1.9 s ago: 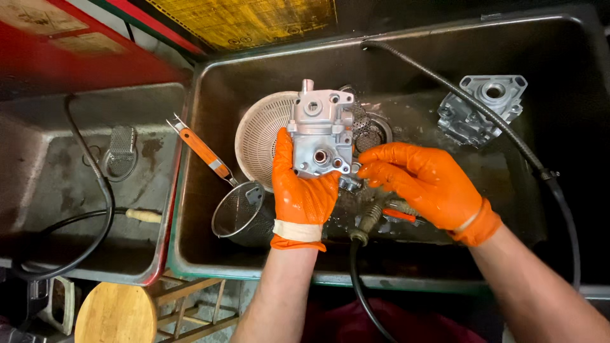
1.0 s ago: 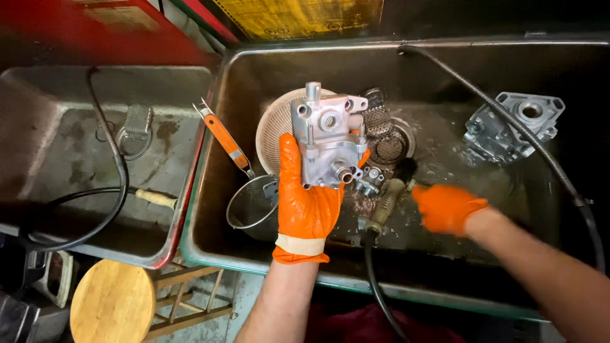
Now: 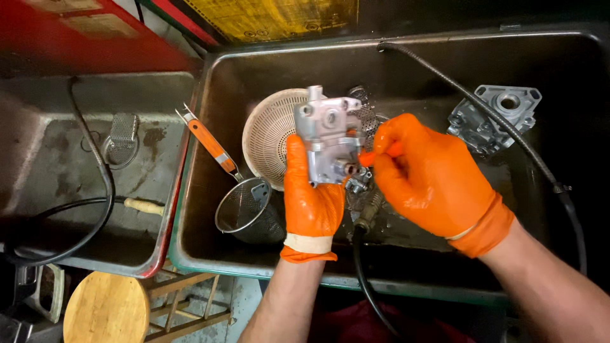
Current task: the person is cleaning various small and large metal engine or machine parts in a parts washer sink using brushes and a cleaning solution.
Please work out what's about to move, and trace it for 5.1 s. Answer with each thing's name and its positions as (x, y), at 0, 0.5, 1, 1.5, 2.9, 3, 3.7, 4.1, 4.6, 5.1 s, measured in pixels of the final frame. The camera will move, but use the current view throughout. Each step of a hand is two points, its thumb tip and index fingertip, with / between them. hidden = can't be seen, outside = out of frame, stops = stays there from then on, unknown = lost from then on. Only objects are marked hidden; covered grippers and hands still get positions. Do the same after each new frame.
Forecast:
silver cast aluminum housing with pipe stubs: (329, 139) (332, 130) (338, 137) (311, 137) (324, 137) (326, 139) (325, 131) (326, 141) (322, 155) (329, 157)
small orange-handled pick tool: (374, 155) (369, 169) (383, 166) (387, 174) hidden hidden hidden (388, 185) (428, 153) (393, 138)
left hand: (291, 139)/(322, 112) (298, 131)/(327, 115) (297, 130)/(331, 115) (270, 136)/(307, 115) (283, 141)/(310, 103) (286, 141)/(312, 102) (287, 135)/(318, 108) (286, 141)/(311, 113) (277, 154)/(303, 129) (292, 159)/(306, 133)
right hand: (387, 157)/(386, 150) (388, 180)/(371, 165) (390, 170)/(374, 169) (387, 174)/(373, 173) (378, 187)/(372, 177) (373, 182)/(383, 185) (404, 185)/(374, 167) (402, 184)/(385, 180) (428, 160)/(417, 145) (403, 146)/(392, 130)

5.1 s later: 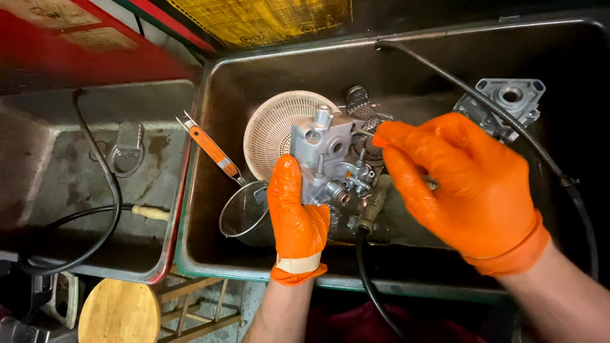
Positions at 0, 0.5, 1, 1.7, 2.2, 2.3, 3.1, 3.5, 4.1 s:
silver cast aluminum housing with pipe stubs: (325, 160) (334, 158) (328, 160) (295, 140) (296, 139) (296, 139) (343, 189) (305, 155) (363, 130)
small orange-handled pick tool: (383, 140) (379, 125) (404, 151) hidden hidden hidden hidden hidden hidden
black-bristled washer brush on a hose: (376, 201) (376, 201) (376, 201) (436, 175) (456, 174) (456, 175) (405, 250) (368, 224) (368, 224)
left hand: (288, 164)/(301, 137) (292, 150)/(324, 136) (285, 150)/(313, 138) (263, 140)/(284, 126) (264, 143)/(283, 126) (265, 143)/(282, 127) (335, 201)/(322, 200) (278, 162)/(282, 144) (341, 137)/(339, 129)
right hand: (397, 146)/(385, 131) (400, 144)/(390, 124) (412, 157)/(397, 154) (389, 174)/(386, 149) (419, 171)/(405, 150) (419, 171)/(405, 150) (420, 247)/(412, 228) (361, 156)/(349, 140) (390, 141)/(389, 125)

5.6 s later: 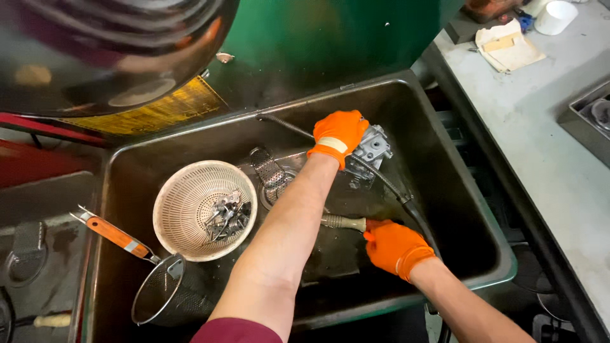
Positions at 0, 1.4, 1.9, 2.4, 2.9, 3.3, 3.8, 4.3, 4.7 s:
silver cast aluminum housing with pipe stubs: (371, 144) (349, 148) stops
black-bristled washer brush on a hose: hidden (284, 260) (293, 227) (303, 221) (290, 239) (286, 260) (286, 246) (293, 263) (268, 256)
thin bent metal rod: hidden hidden (242, 219) (226, 208) (249, 220) (228, 211) (220, 210) (214, 209) (230, 227)
left hand: (364, 124)/(355, 124) (222, 214)/(218, 215) (229, 210)/(230, 202) (229, 220)/(222, 190) (223, 202)/(242, 194) (219, 200)/(228, 197) (213, 199)/(236, 188) (183, 204)/(194, 200) (176, 207)/(175, 189)
right hand: (367, 238)/(375, 242) (264, 251)/(261, 245) (253, 225)/(253, 218) (265, 211)/(257, 193) (247, 226)/(238, 208) (242, 235)/(234, 220) (247, 223)/(243, 213) (243, 246)/(242, 240) (239, 249)/(236, 225)

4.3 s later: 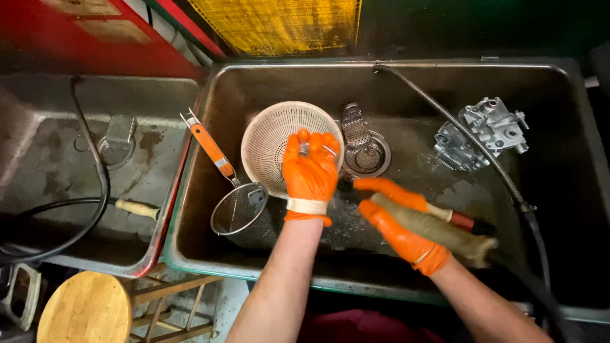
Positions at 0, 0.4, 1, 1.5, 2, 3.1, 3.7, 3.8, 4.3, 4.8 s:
black-bristled washer brush on a hose: (424, 224) (387, 210) (403, 194) (435, 204) (449, 205) (414, 223) (428, 233) (431, 229) (456, 224) (447, 221)
thin bent metal rod: (319, 150) (344, 171) (365, 164) (345, 145) (347, 146) (353, 135) (355, 145) (348, 144) (357, 149) (362, 153)
left hand: (292, 135)/(305, 134) (298, 134)/(304, 116) (353, 171)/(351, 169) (347, 163)/(346, 145) (337, 167)/(332, 148) (347, 161)/(356, 154) (342, 150)/(351, 150) (340, 149)/(348, 148) (344, 155)/(351, 152) (348, 161)/(345, 146)
right hand: (363, 193)/(357, 187) (349, 195)/(351, 170) (376, 174)/(383, 151) (382, 169)/(376, 154) (395, 163)/(391, 148) (355, 199)/(360, 164) (364, 208)/(360, 183) (371, 193)/(361, 188) (398, 181)/(397, 170) (403, 180)/(401, 165)

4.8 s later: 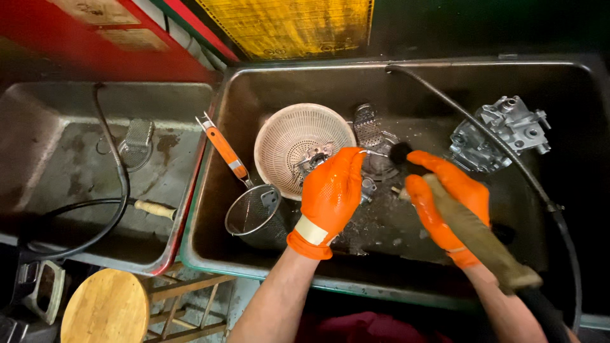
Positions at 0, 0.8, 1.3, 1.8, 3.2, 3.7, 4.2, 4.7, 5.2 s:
black-bristled washer brush on a hose: (462, 222) (408, 255) (428, 251) (401, 247) (355, 246) stops
thin bent metal rod: (375, 153) (329, 163) (341, 174) (338, 172) (272, 193) (258, 203) (246, 211) hidden hidden
mesh strainer with orange handle: (250, 195) (250, 195) (250, 195) (250, 195) (250, 194) (248, 194) (232, 192) (232, 197) (232, 197)
left hand: (360, 161)/(357, 146) (312, 133)/(327, 131) (316, 142)/(322, 153) (325, 145)/(324, 166) (219, 128)/(189, 117) (209, 125)/(198, 128) (161, 133)/(156, 141) (147, 157)/(104, 131) (253, 167)/(252, 163)
right hand: (416, 180)/(414, 166) (374, 212)/(379, 177) (374, 212)/(378, 179) (412, 238)/(387, 217) (288, 198)/(288, 192) (263, 210)/(250, 196) (334, 158)/(332, 153) (310, 169)/(324, 167) (309, 167)/(308, 158)

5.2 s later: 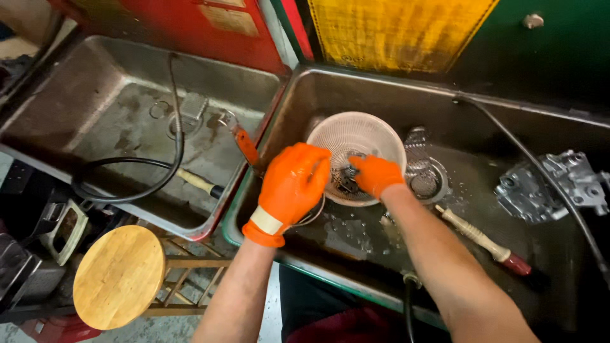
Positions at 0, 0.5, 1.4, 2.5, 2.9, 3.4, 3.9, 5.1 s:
black-bristled washer brush on a hose: (410, 273) (410, 273) (439, 242) (551, 254) (567, 245) (570, 249) (524, 252) (550, 247)
small shiny metal cylinder: (351, 172) (346, 166) (382, 164) hidden hidden (387, 179) (403, 180) (390, 174)
left hand: (327, 162)/(327, 158) (347, 177)/(341, 160) (392, 172)/(382, 155) (394, 164)/(412, 162) (398, 192)/(395, 174) (398, 172)/(402, 169) (401, 177)/(407, 171) (393, 183)/(399, 160)
right hand: (357, 175)/(357, 166) (360, 173)/(357, 160) (424, 243)/(412, 221) (437, 202)/(425, 181) (430, 194)/(425, 182) (441, 198)/(430, 185) (437, 201)/(424, 185) (421, 202)/(423, 179)

